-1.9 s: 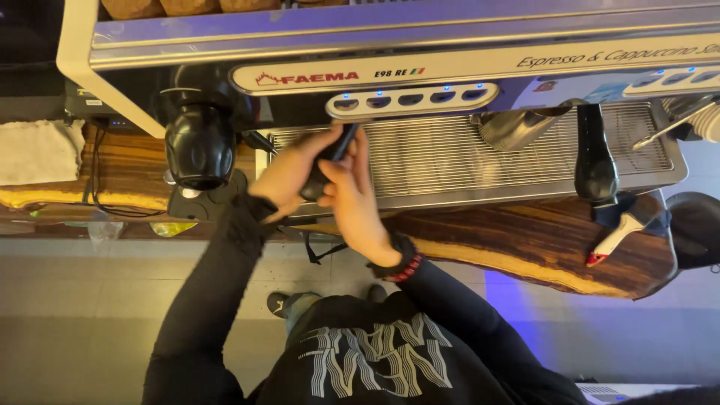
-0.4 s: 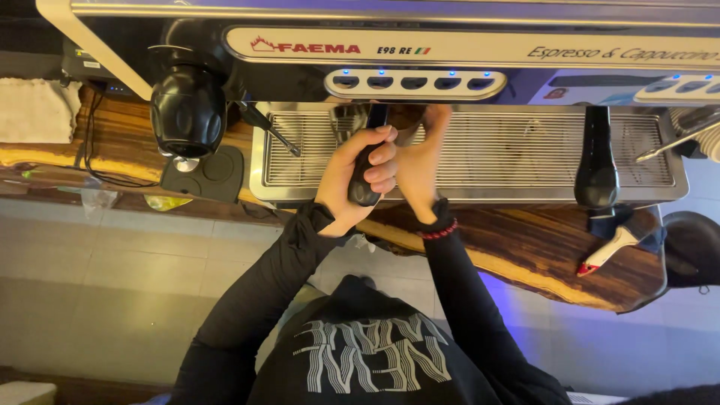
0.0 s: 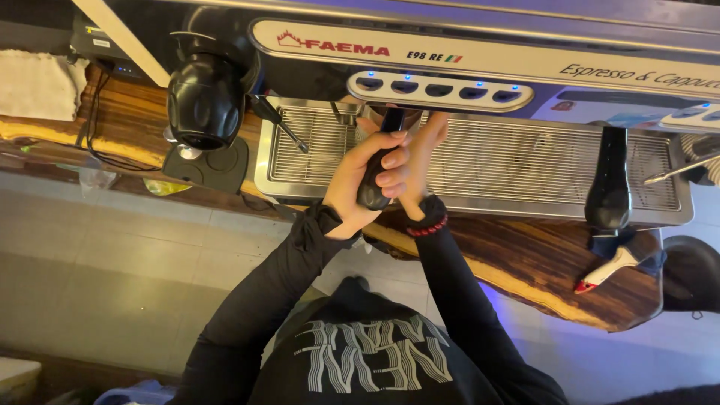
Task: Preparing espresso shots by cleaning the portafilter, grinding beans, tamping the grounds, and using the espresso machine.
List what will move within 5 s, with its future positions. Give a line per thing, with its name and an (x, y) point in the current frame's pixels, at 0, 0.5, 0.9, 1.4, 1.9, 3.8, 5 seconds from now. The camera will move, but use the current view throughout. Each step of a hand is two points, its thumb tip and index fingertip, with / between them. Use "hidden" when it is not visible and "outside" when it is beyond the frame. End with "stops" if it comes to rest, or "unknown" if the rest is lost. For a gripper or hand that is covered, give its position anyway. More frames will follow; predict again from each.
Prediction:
black-handled portafilter: (610, 180) (610, 180) (610, 180) (611, 180) (462, 157) outside outside
right hand: (416, 125)/(431, 105) (379, 167)/(412, 169) (410, 180)/(433, 194) (633, 165)/(604, 160) (484, 137)/(482, 136) (713, 290)/outside (623, 296)/(651, 271)

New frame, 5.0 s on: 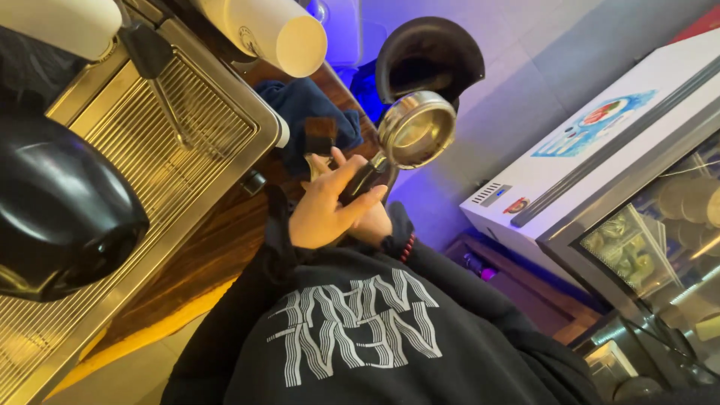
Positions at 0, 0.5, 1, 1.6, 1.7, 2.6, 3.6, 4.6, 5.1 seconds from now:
black-handled portafilter: (399, 146) (413, 109) (421, 66) (411, 71) (408, 72) (403, 81) (405, 82) (415, 74) (407, 67)
brush with red-tipped cream handle: (319, 161) (499, 164) (464, 85) (460, 70) (457, 72) (444, 79) (461, 76) (484, 77) (499, 92)
left hand: (380, 189)/(371, 171) (382, 134)/(381, 161) (405, 95)/(402, 110) (400, 87)/(378, 93) (399, 87)/(379, 94) (398, 95)/(387, 122) (394, 109)/(391, 128) (391, 108)/(391, 117) (387, 104)/(379, 97)
right hand: (334, 213)/(330, 175) (499, 177)/(502, 167) (492, 75)/(482, 81) (455, 55)/(459, 63) (451, 60)/(454, 67) (441, 62)/(450, 69) (479, 59)/(475, 67) (519, 66)/(499, 58) (490, 94)/(492, 100)

